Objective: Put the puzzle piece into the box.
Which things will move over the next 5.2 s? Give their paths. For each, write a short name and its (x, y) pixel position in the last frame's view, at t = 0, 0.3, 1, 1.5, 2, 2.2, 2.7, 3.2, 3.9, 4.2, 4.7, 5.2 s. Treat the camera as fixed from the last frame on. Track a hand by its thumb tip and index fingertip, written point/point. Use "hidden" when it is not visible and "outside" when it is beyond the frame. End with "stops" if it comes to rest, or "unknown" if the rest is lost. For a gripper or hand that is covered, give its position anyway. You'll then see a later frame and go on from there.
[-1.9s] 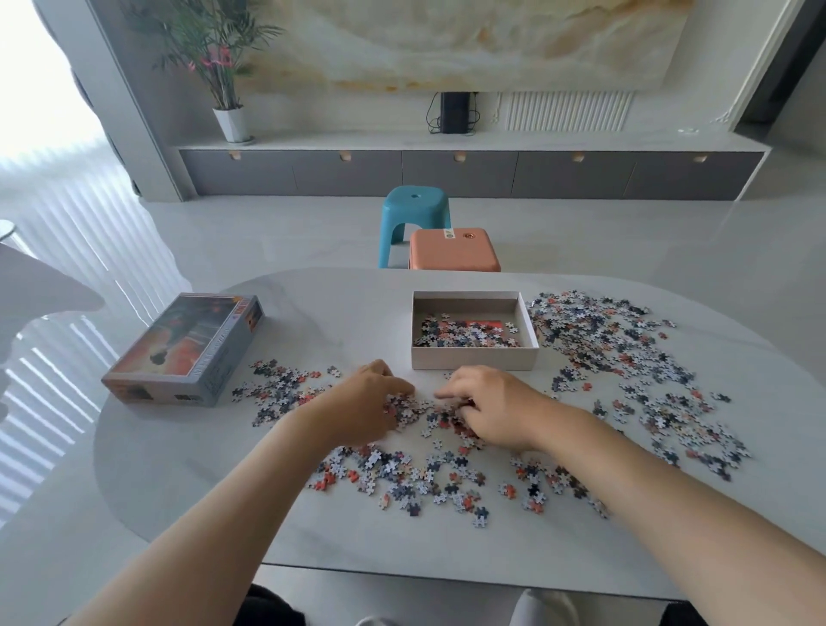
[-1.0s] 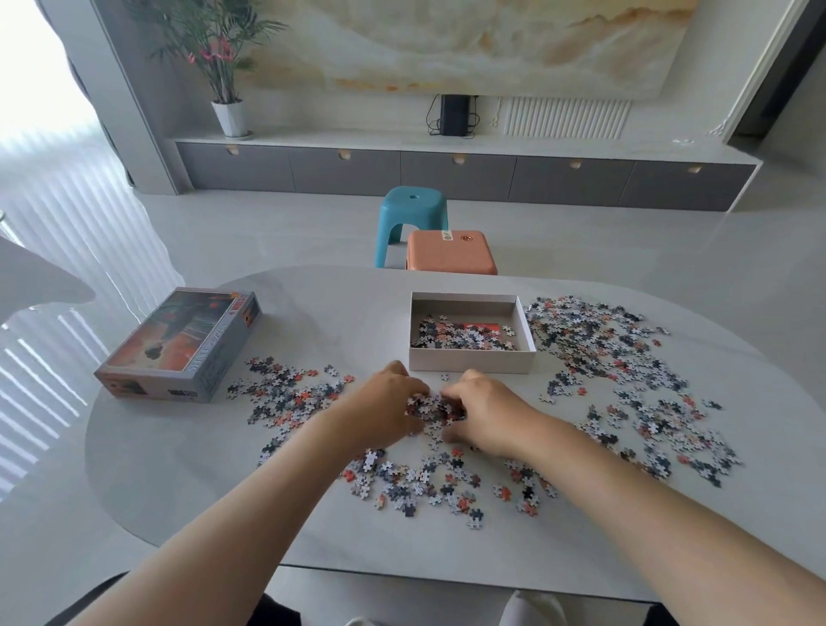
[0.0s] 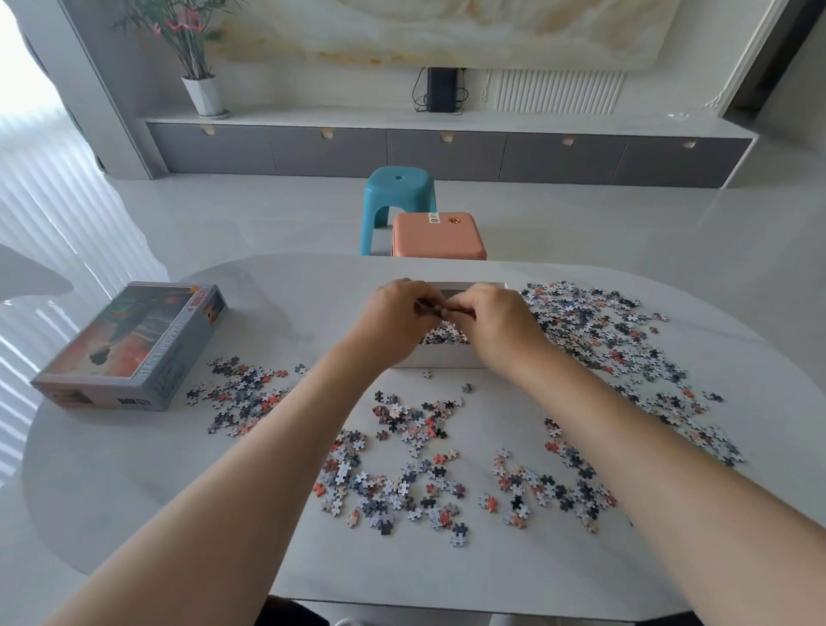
handful of puzzle pieces: hidden (421, 423) (421, 423) (421, 423) (449, 429) (438, 424) (435, 414) (427, 403) (452, 322) hidden hidden hidden
left hand: (437, 318)/(441, 305) (431, 330)/(438, 312) (426, 428)/(421, 387) (428, 476)/(418, 385) (449, 447)/(452, 398) (432, 444)/(432, 372) (428, 424)/(431, 397) (423, 416)/(425, 398) (433, 325)/(436, 302) (425, 348)/(434, 328) (426, 446)/(426, 399) (342, 422)/(316, 359)
right hand: (446, 315)/(435, 307) (459, 326)/(431, 322) (478, 401)/(450, 389) (473, 439)/(457, 376) (466, 450)/(462, 408) (448, 437)/(451, 381) (433, 445)/(435, 392) (434, 414)/(439, 416) (464, 329)/(464, 300) (455, 341)/(438, 337) (434, 434)/(426, 403) (427, 434)/(417, 399)

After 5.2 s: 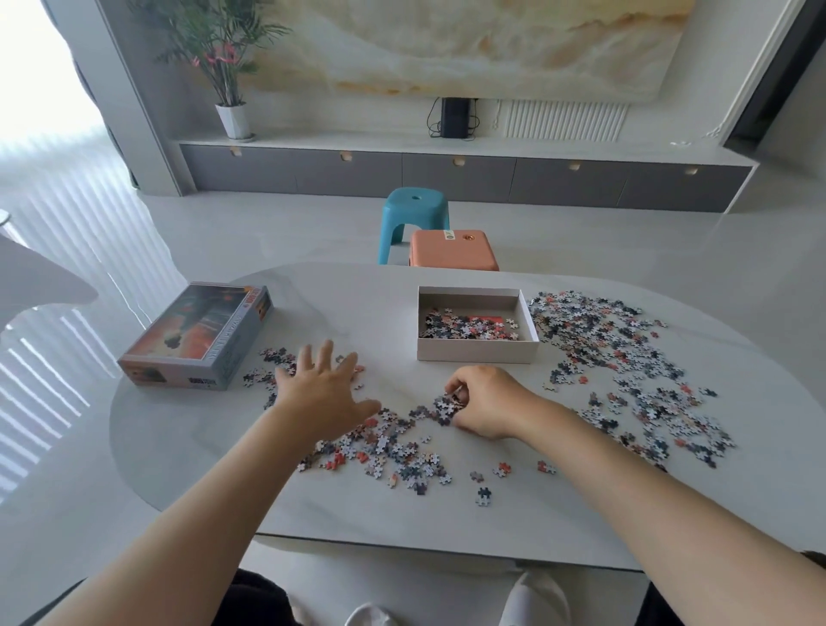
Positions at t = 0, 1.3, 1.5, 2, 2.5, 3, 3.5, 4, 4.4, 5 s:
handful of puzzle pieces: (448, 407) (432, 399) (434, 395) (450, 349) (467, 318) hidden hidden hidden hidden hidden
handful of puzzle pieces: hidden hidden hidden hidden hidden hidden (311, 390) (372, 398) (419, 411) (466, 396)
left hand: (381, 402)/(357, 350) (426, 415)/(432, 380) (424, 404)/(433, 384) (447, 355)/(450, 347) (462, 319)/(463, 300) (324, 358)/(320, 329) (307, 376)/(306, 347) (392, 435)/(367, 349) (428, 432)/(417, 364) (464, 417)/(466, 368)
right hand: (455, 415)/(445, 386) (427, 425)/(428, 386) (431, 414)/(430, 381) (462, 350)/(454, 350) (475, 322)/(462, 313) (344, 377)/(341, 348) (305, 418)/(321, 366) (369, 407)/(380, 356) (429, 410)/(420, 377) (468, 427)/(464, 364)

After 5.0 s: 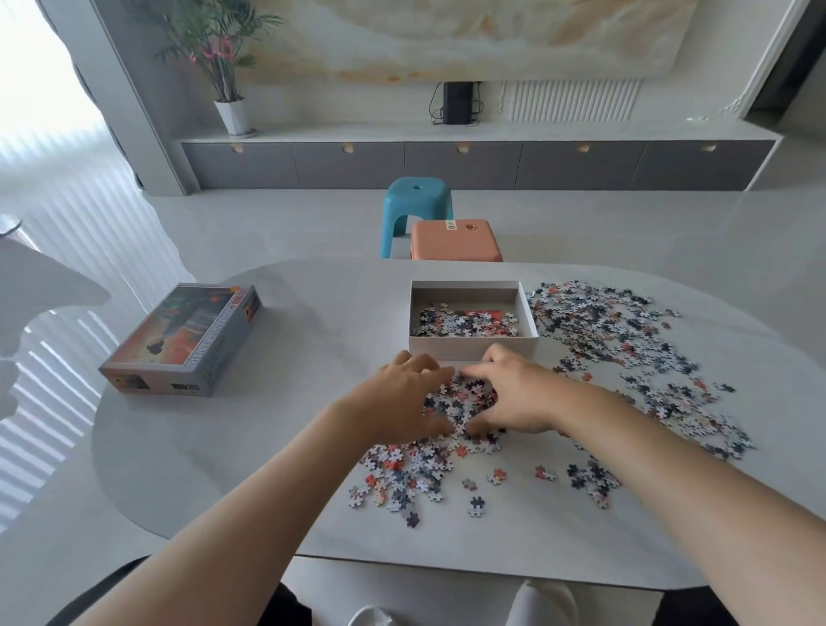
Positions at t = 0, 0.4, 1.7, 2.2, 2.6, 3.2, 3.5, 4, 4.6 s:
handful of puzzle pieces: (458, 398) (453, 388) (463, 320) hidden hidden hidden hidden hidden hidden
handful of puzzle pieces: hidden hidden hidden hidden (449, 402) (441, 397) (430, 398) (432, 383) (465, 311)
left hand: (455, 420)/(459, 367) (444, 388)/(451, 383) (470, 348)/(466, 330) (459, 347)/(463, 331) (437, 341)/(439, 325) (436, 403)/(436, 382) (421, 417)/(419, 364) (419, 388)/(421, 380) (457, 317)/(456, 303)
right hand: (459, 431)/(456, 363) (462, 392)/(456, 391) (467, 344)/(467, 314) (458, 358)/(456, 318) (466, 337)/(450, 324) (450, 412)/(446, 382) (428, 423)/(445, 366) (433, 387)/(432, 387) (474, 315)/(468, 305)

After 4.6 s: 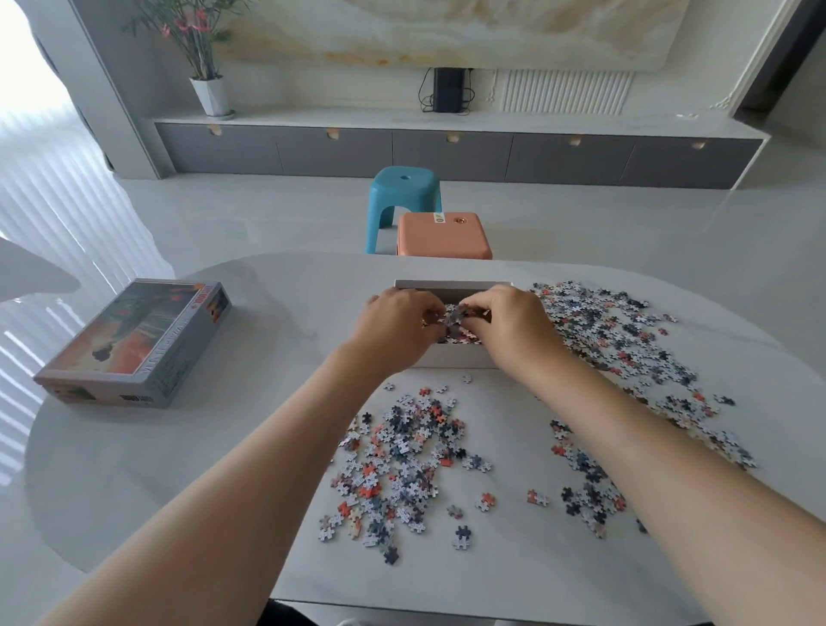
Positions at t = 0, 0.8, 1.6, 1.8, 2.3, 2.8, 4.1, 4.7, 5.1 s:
handful of puzzle pieces: (423, 416) (423, 416) (426, 429) (425, 422) (419, 417) (423, 391) hidden hidden hidden
handful of puzzle pieces: hidden hidden hidden hidden hidden hidden (356, 469) (357, 455) (371, 450)
left hand: (444, 322)/(443, 306) (436, 415)/(445, 383) (420, 456)/(428, 391) (424, 436)/(432, 395) (412, 431)/(422, 398) (420, 398)/(417, 391) (343, 462)/(349, 401) (339, 493)/(342, 431) (367, 493)/(357, 441)
right hand: (463, 320)/(456, 309) (461, 398)/(440, 388) (466, 465)/(454, 401) (443, 435)/(439, 405) (417, 447)/(417, 392) (434, 398)/(432, 390) (363, 501)/(359, 405) (357, 486)/(381, 428) (362, 488)/(371, 402)

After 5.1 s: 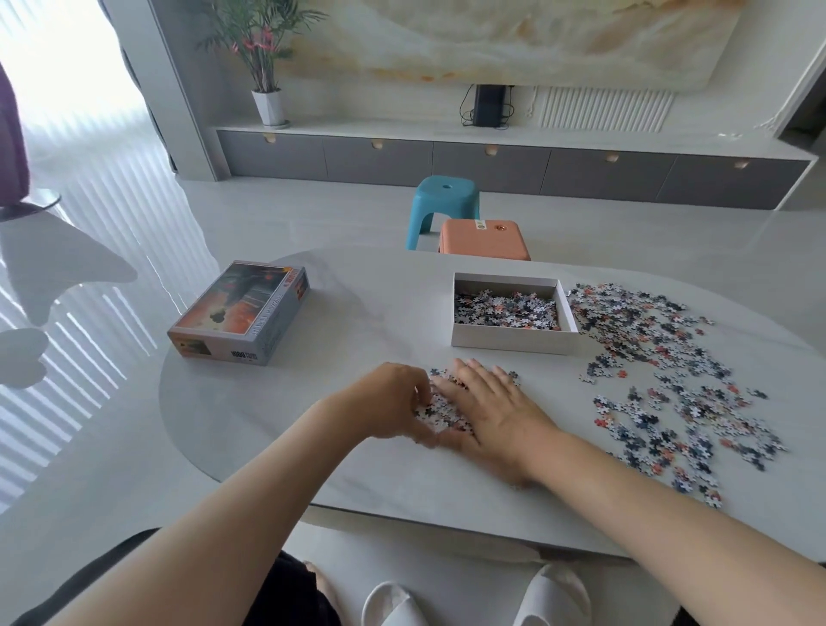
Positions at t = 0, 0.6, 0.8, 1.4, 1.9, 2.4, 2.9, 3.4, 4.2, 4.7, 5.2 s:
handful of puzzle pieces: (441, 407) (476, 400) (467, 398) (500, 385) (504, 381) (512, 324) (513, 309) hidden hidden hidden hidden
handful of puzzle pieces: hidden hidden hidden hidden hidden (512, 386) (512, 386) (488, 388) (498, 385) (504, 366) (512, 307)
left hand: (436, 442)/(426, 401) (461, 421)/(461, 367) (438, 427)/(452, 366) (493, 408)/(487, 349) (495, 387)/(498, 372) (495, 337)/(495, 329) (484, 310)/(488, 305) (441, 406)/(450, 371) (498, 403)/(504, 375) (497, 383)/(497, 364) (502, 320)/(500, 291)
right hand: (438, 432)/(438, 371) (484, 442)/(484, 361) (491, 475)/(474, 376) (507, 403)/(506, 349) (508, 395)/(502, 372) (531, 334)/(526, 323) (536, 312)/(524, 291) (483, 412)/(476, 364) (503, 397)/(492, 371) (518, 371)/(511, 356) (525, 314)/(521, 296)

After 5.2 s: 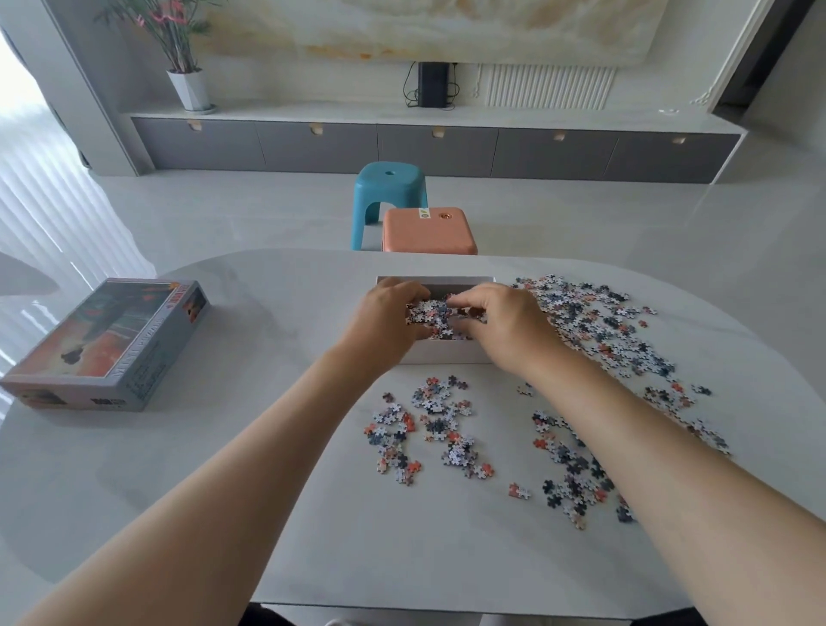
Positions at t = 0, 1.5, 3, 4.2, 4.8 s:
handful of puzzle pieces: (426, 427) (421, 424) (449, 313) hidden hidden
handful of puzzle pieces: hidden hidden (418, 428) (457, 425) (465, 428)
left hand: (428, 331)/(425, 297) (401, 444)/(409, 391) (436, 327)/(437, 300) (455, 429)/(463, 393) (481, 450)/(474, 396)
right hand: (452, 323)/(448, 302) (435, 450)/(430, 377) (468, 317)/(458, 296) (487, 449)/(502, 370) (468, 438)/(473, 385)

